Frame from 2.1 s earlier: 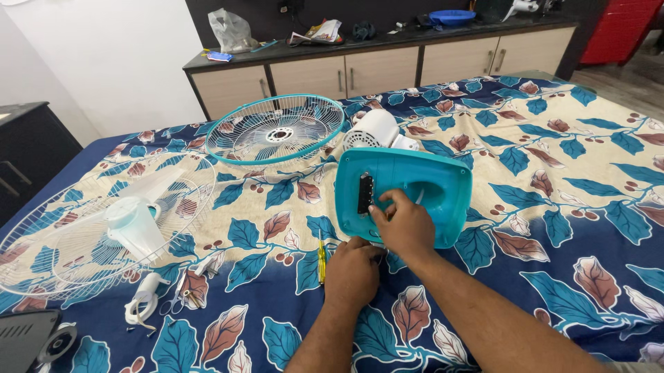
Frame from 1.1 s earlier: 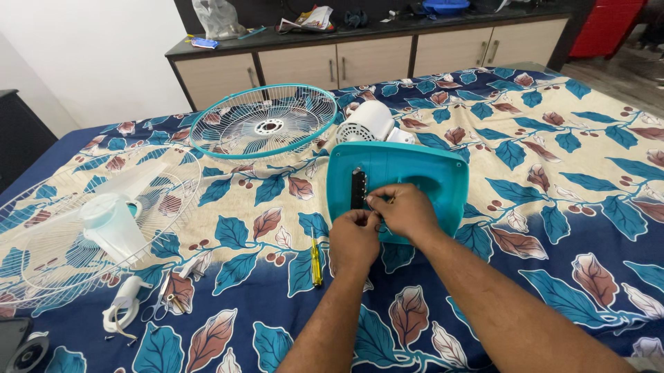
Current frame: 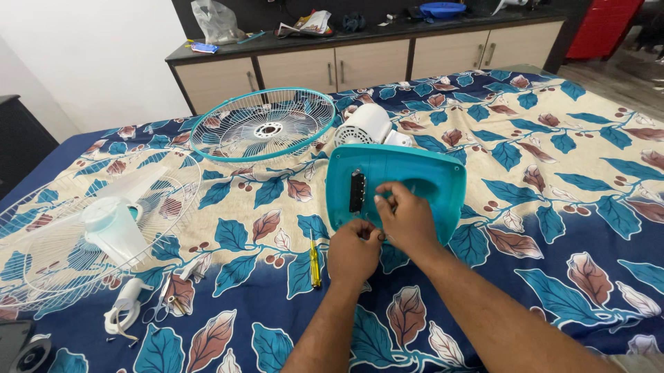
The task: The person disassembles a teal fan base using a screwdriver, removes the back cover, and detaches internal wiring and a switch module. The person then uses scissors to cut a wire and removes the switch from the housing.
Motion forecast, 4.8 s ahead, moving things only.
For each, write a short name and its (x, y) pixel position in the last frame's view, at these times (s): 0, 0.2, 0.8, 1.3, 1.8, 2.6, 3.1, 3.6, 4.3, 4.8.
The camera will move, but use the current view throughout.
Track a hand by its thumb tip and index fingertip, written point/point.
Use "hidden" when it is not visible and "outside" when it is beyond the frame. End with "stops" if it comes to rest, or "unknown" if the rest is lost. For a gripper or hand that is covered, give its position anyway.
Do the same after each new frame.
white cable with coloured wires: (413, 188) (414, 197) (411, 206) (421, 195) (420, 192) (418, 191) (417, 191) (415, 191) (401, 221) (403, 221)
left hand: (380, 232)/(375, 234) (385, 246)/(380, 242) (374, 241)/(368, 217) (372, 238)/(370, 213) (377, 244)/(368, 208) (379, 239)/(371, 210) (382, 241)/(374, 211) (378, 234)/(371, 219) (370, 239)/(358, 227) (382, 270)/(374, 270)
right hand: (378, 199)/(379, 192) (386, 224)/(381, 215) (377, 243)/(382, 223) (378, 204)/(377, 203) (371, 204)/(370, 201) (369, 204)/(369, 199) (368, 201)/(374, 198) (380, 203)/(375, 198) (388, 244)/(388, 252) (383, 249)/(394, 249)

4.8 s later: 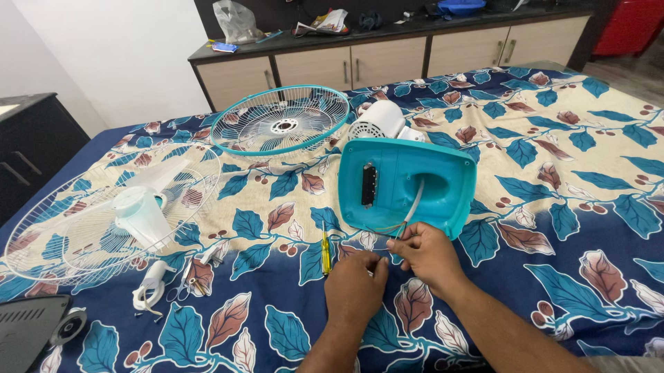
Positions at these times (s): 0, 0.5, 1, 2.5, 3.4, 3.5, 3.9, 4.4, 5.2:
white cable with coloured wires: (410, 214) (421, 214) (411, 215) (423, 213) (414, 214) (416, 213) (423, 213) (424, 213) (435, 213)
left hand: (388, 260)/(381, 260) (389, 271)/(380, 276) (378, 251)/(370, 245) (380, 252)/(354, 218) (391, 242)/(388, 245) (392, 240)/(388, 243) (386, 240)/(385, 240) (386, 241)/(381, 233) (379, 236)/(378, 238)
right hand: (390, 241)/(400, 242) (400, 237)/(409, 232) (397, 242)/(403, 234) (400, 239)/(415, 221) (400, 234)/(397, 238) (400, 231)/(399, 240) (407, 226)/(408, 240) (409, 226)/(409, 240) (415, 220)/(416, 235)

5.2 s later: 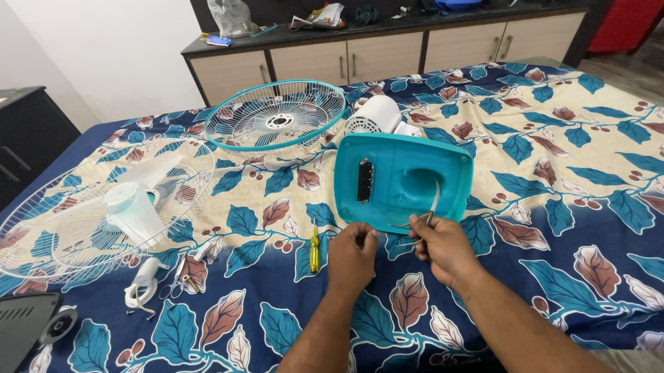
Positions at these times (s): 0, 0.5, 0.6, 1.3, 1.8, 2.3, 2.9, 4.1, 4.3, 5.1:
white cable with coloured wires: (433, 208) (423, 210) (422, 209) (413, 209) (414, 209) (411, 209) (411, 209) (412, 207) (420, 207) (425, 208)
left hand: (376, 232)/(375, 234) (389, 237)/(385, 227) (393, 240)/(387, 230) (385, 232)/(382, 237) (370, 220)/(369, 242) (380, 230)/(377, 234) (382, 228)/(377, 247) (387, 233)/(383, 239) (379, 228)/(379, 235) (384, 233)/(379, 235)
right hand: (412, 216)/(413, 231) (405, 220)/(407, 234) (403, 221)/(407, 236) (397, 229)/(396, 237) (397, 228)/(398, 237) (396, 231)/(398, 239) (396, 228)/(397, 241) (400, 227)/(398, 238) (404, 222)/(403, 233) (408, 220)/(406, 231)

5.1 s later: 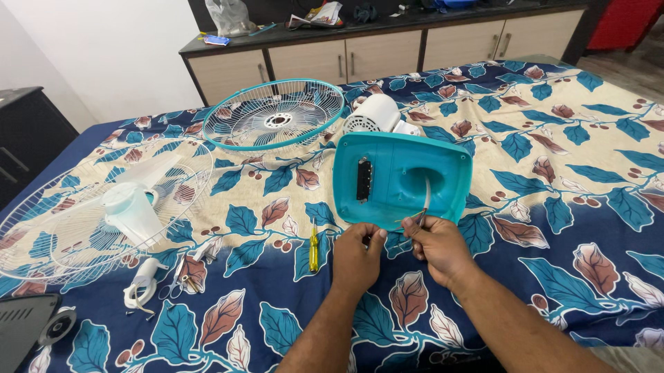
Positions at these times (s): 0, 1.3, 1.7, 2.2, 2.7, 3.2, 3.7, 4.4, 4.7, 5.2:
white cable with coloured wires: (425, 207) (432, 205) (434, 207) (434, 206) (438, 205) (436, 205) (443, 208) (452, 208) stops
yellow screwdriver: (313, 249) (313, 249) (313, 249) (313, 249) (313, 249) (313, 249) (313, 249) (317, 245) (318, 244) (346, 236)
left hand: (384, 232)/(379, 235) (387, 233)/(383, 236) (380, 231)/(379, 234) (370, 225)/(370, 230) (396, 238)/(391, 236) (383, 231)/(381, 234) (382, 233)/(378, 239) (310, 219)/(310, 215) (270, 243)/(264, 243) (281, 236)/(275, 236)
right hand: (408, 219)/(407, 230) (409, 220)/(408, 227) (410, 219)/(411, 228) (411, 218)/(411, 228) (412, 216)/(412, 226) (412, 216)/(411, 227) (442, 231)/(456, 244) (351, 255)/(348, 235) (314, 281)/(313, 258) (344, 236)/(340, 226)

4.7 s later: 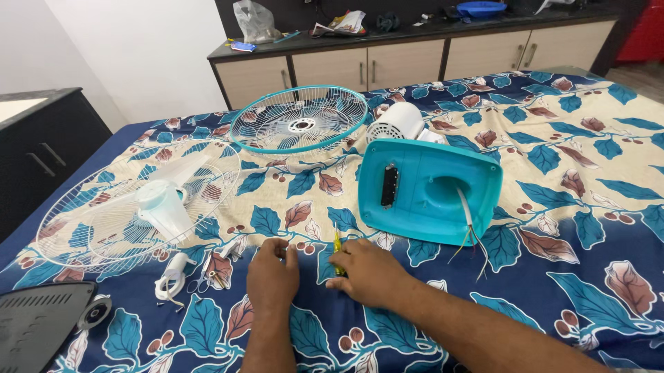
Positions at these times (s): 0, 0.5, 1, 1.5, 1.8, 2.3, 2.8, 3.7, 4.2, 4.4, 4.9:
teal fan base with white motor: (428, 186) (428, 186) (428, 186) (428, 186) (428, 186) (428, 186) (419, 185) (433, 191) (450, 193) (445, 194) (445, 194)
yellow screwdriver: (338, 248) (366, 241) (378, 206) (378, 206) (377, 206) (376, 199) (377, 191) (358, 186) (392, 213) (407, 211) (424, 215)
left hand: (291, 244)/(285, 245) (303, 238)/(298, 238) (381, 250)/(370, 225) (379, 248)/(368, 223) (380, 244)/(367, 221) (373, 224)/(371, 207) (373, 214)/(373, 198) (331, 180)/(345, 201) (368, 216)/(383, 245) (390, 224)/(400, 243) (390, 235)/(363, 211)
right hand: (334, 284)/(333, 261) (364, 241)/(360, 231) (381, 210)/(373, 203) (382, 209)/(374, 202) (382, 208)/(374, 202) (398, 198)/(400, 192) (463, 204)/(473, 183) (474, 201)/(476, 183) (500, 195)/(527, 177) (431, 217)/(423, 228) (422, 236)/(417, 223)

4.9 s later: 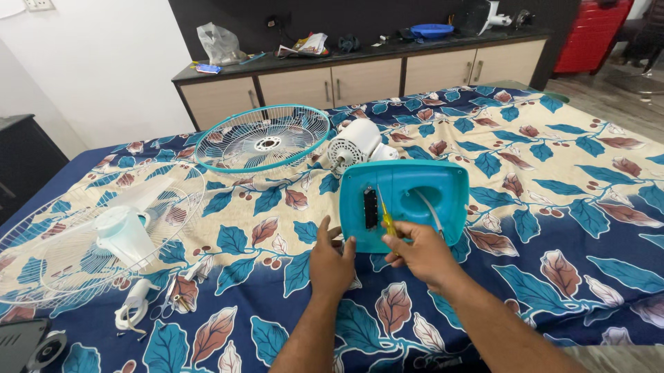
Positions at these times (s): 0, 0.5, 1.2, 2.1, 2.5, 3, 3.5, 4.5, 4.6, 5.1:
yellow screwdriver: (387, 219) (385, 219) (391, 216) (375, 223) (373, 218) (363, 222) (362, 223) (365, 217) (363, 215) (355, 213)
left hand: (356, 239)/(330, 218) (349, 237)/(344, 217) (349, 237)/(344, 217) (349, 239)/(346, 220) (356, 236)/(330, 210) (369, 248)/(330, 214) (368, 249)/(331, 213) (357, 229)/(342, 206) (374, 244)/(362, 220) (362, 230)/(352, 225)
right hand: (385, 238)/(381, 227) (384, 235)/(388, 204) (389, 224)/(391, 205) (383, 206)/(373, 219) (381, 202)/(371, 218) (368, 214)/(355, 220) (363, 221)/(360, 227) (370, 212)/(365, 223) (368, 213)/(364, 222) (365, 211)/(342, 212)

